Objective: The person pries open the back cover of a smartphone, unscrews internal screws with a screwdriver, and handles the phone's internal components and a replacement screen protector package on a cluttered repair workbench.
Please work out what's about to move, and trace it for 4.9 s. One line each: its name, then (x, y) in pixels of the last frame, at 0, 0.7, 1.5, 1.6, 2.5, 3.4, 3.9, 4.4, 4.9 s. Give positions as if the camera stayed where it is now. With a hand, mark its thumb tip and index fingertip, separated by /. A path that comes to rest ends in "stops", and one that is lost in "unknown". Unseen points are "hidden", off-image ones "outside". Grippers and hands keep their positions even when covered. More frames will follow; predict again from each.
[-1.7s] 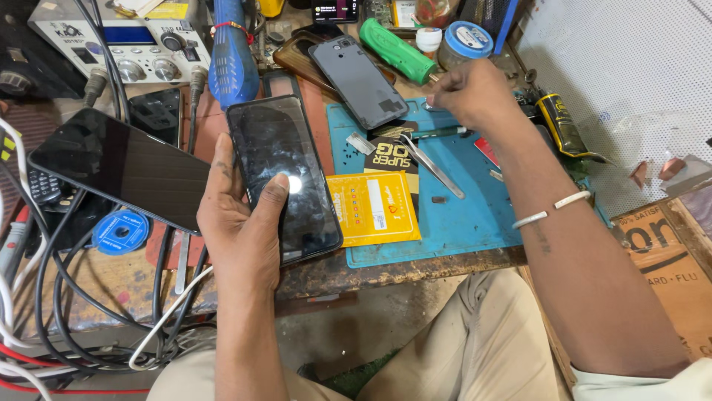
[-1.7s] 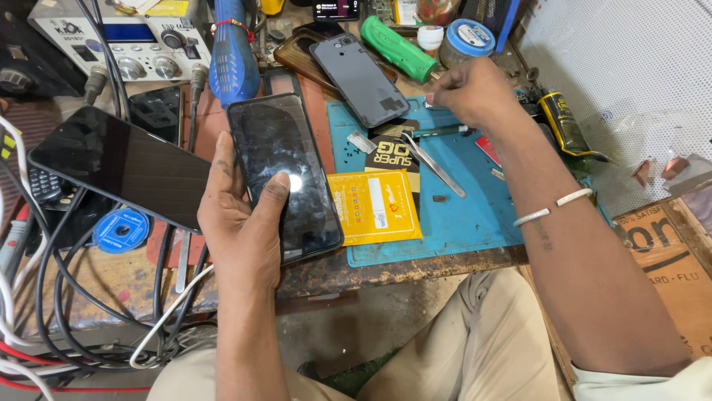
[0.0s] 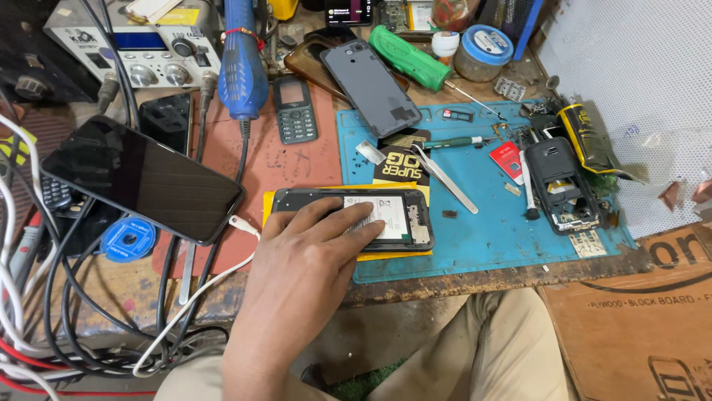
black smartphone with open back: (352, 218) (358, 214) (358, 208) (354, 208) (345, 205) stops
teal precision screwdriver: (454, 143) (450, 128) (368, 121) (351, 124) (325, 129) (341, 119) (342, 122) (375, 104) (351, 122)
left hand: (356, 254)/(375, 224) (337, 261)/(306, 169) (344, 259)/(300, 155) (346, 258)/(296, 154) (343, 257)/(292, 149) (341, 256)/(286, 146) (341, 258)/(297, 157) (338, 257)/(299, 161) (338, 255)/(304, 165)
right hand: outside (461, 138)/(456, 118) (356, 146)/(395, 68) (333, 143)/(363, 67) (306, 146)/(310, 72) (323, 140)/(333, 63) (315, 150)/(334, 70) (335, 127)/(386, 55) (328, 147)/(362, 73)

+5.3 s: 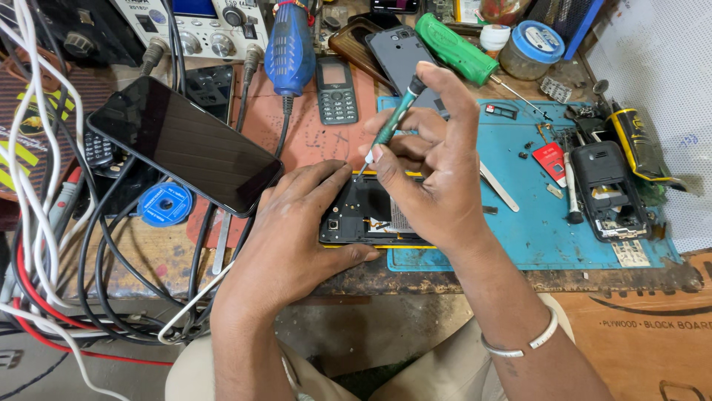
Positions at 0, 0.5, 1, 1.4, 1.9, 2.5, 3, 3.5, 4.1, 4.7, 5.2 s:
teal precision screwdriver: (392, 123) (384, 142) (376, 152) (369, 158) (377, 145) (379, 145) (379, 143) (388, 148) (379, 172) (374, 187) (377, 201)
left hand: (369, 263)/(349, 165) (369, 262)/(343, 162) (369, 262)/(343, 161) (369, 261)/(345, 165) (372, 258)/(344, 160) (372, 258)/(342, 158) (365, 258)/(341, 159) stops
right hand: (377, 153)/(430, 82) (370, 174)/(412, 98) (362, 184)/(379, 114) (368, 185)/(383, 112) (372, 171)/(388, 102) (368, 173)/(394, 102) (372, 172)/(399, 103) (375, 180)/(419, 103) (371, 210)/(404, 130) (355, 217)/(382, 148) (359, 171)/(408, 169)

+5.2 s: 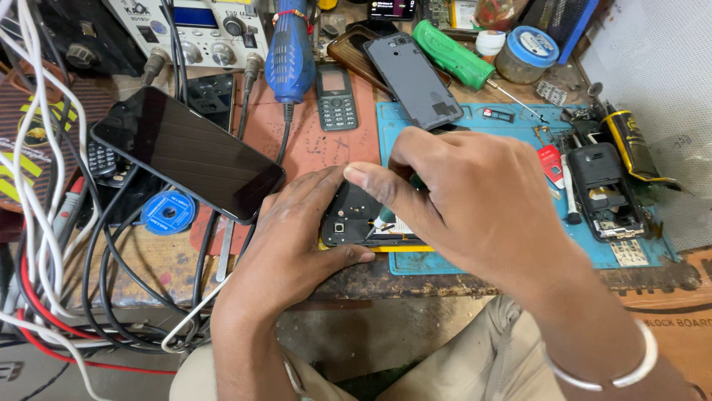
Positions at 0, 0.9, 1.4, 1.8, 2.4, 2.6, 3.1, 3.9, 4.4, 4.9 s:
black smartphone with open back: (389, 219) (385, 221) (392, 213) (397, 209) (392, 209) (389, 210) (389, 208) (390, 207) (399, 205) (399, 205)
teal precision screwdriver: (388, 211) (379, 220) (372, 180) (386, 187) (408, 173) (402, 168) (401, 157) (402, 151) (432, 60) (405, 64)
left hand: (370, 266)/(344, 168) (368, 264)/(339, 165) (371, 263)/(341, 163) (369, 261)/(340, 163) (370, 258)/(339, 159) (371, 257)/(340, 157) (371, 238)/(345, 164) (373, 235)/(348, 171) (370, 233)/(346, 170) (372, 238)/(337, 152)
right hand: (370, 182)/(418, 178) (375, 228)/(409, 179) (376, 184)/(370, 130) (374, 214)/(406, 144) (394, 207)/(449, 128) (393, 196)/(451, 120) (391, 184)/(442, 120) (391, 181)/(441, 115) (426, 82)/outside (394, 88)/(403, 52)

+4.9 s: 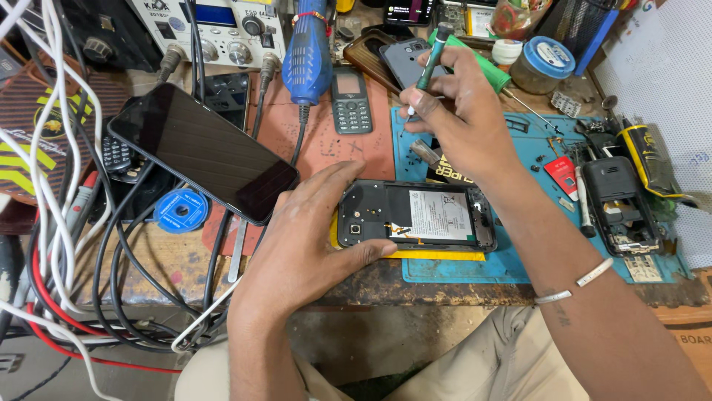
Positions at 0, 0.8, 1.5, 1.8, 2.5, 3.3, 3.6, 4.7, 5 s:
teal precision screwdriver: (427, 71) (414, 51) (528, 44) (452, 132) (420, 154) (408, 128) (408, 143) (411, 95) (411, 90)
left hand: (389, 250)/(355, 160) (396, 271)/(338, 140) (367, 273)/(329, 150) (365, 267)/(333, 156) (363, 261)/(331, 155) (366, 260)/(331, 157) (361, 258)/(331, 159) (362, 256)/(338, 165) (364, 255)/(338, 162)
right hand: (414, 95)/(425, 59) (406, 65)/(413, 38) (519, 52)/(538, 26) (438, 158)/(516, 67) (410, 179)/(459, 105) (400, 159)/(446, 88) (403, 179)/(403, 73) (413, 125)/(406, 14) (411, 112)/(401, 16)

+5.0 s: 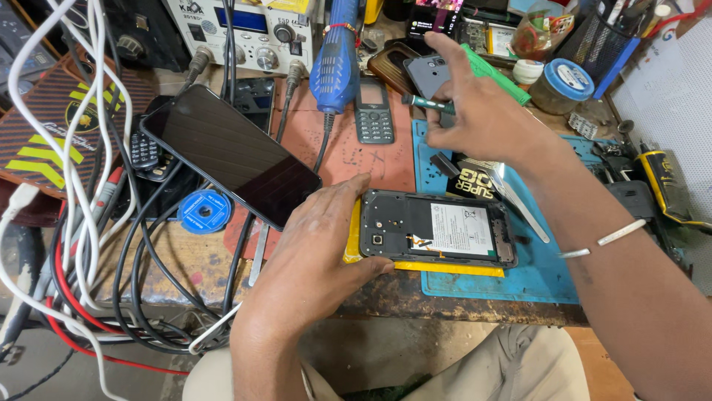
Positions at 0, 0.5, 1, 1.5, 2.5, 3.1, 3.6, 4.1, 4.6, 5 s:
teal precision screwdriver: (436, 106) (438, 120) (472, 96) (446, 112) (390, 219) (441, 120) (445, 119) (450, 114) (553, 148) (582, 190)
gray phone back cover: (428, 76) (428, 76) (446, 78) (463, 87) stops
right hand: (435, 127)/(432, 33) (433, 144)/(428, 51) (456, 118)/(476, 26) (438, 130)/(447, 45) (405, 236)/(357, 133) (438, 147)/(434, 59) (441, 133)/(429, 70) (447, 129)/(432, 70) (535, 162)/(524, 121) (555, 202)/(561, 166)

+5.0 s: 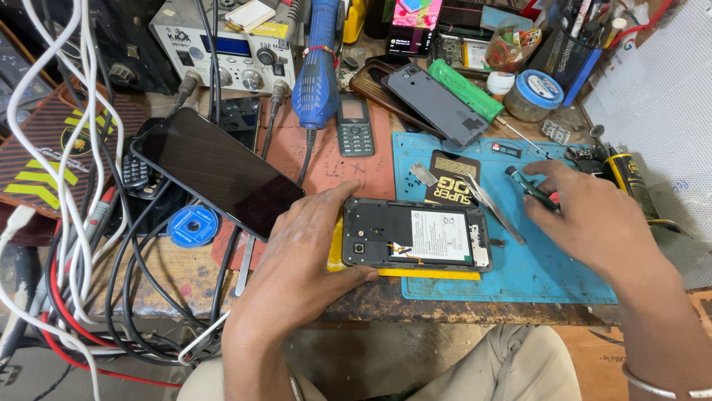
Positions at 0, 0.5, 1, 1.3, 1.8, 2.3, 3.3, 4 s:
black smartphone with open back: (416, 235) (419, 235) (446, 243) (448, 240) (444, 237) (352, 174) (349, 167) (342, 171)
teal precision screwdriver: (536, 193) (508, 190) stops
left hand: (369, 279)/(354, 183) (368, 277)/(362, 178) (354, 256)/(364, 165) (355, 252)/(365, 169) (334, 288)/(418, 208) (359, 176)/(344, 141) (398, 176)/(310, 128) (374, 175)/(311, 124)
right hand: (530, 205)/(534, 171) (475, 230)/(475, 200) (498, 259)/(517, 231) (498, 257)/(517, 225) (502, 215)/(512, 172) (417, 205)/(415, 172) (427, 236)/(434, 198) (401, 238)/(436, 154)

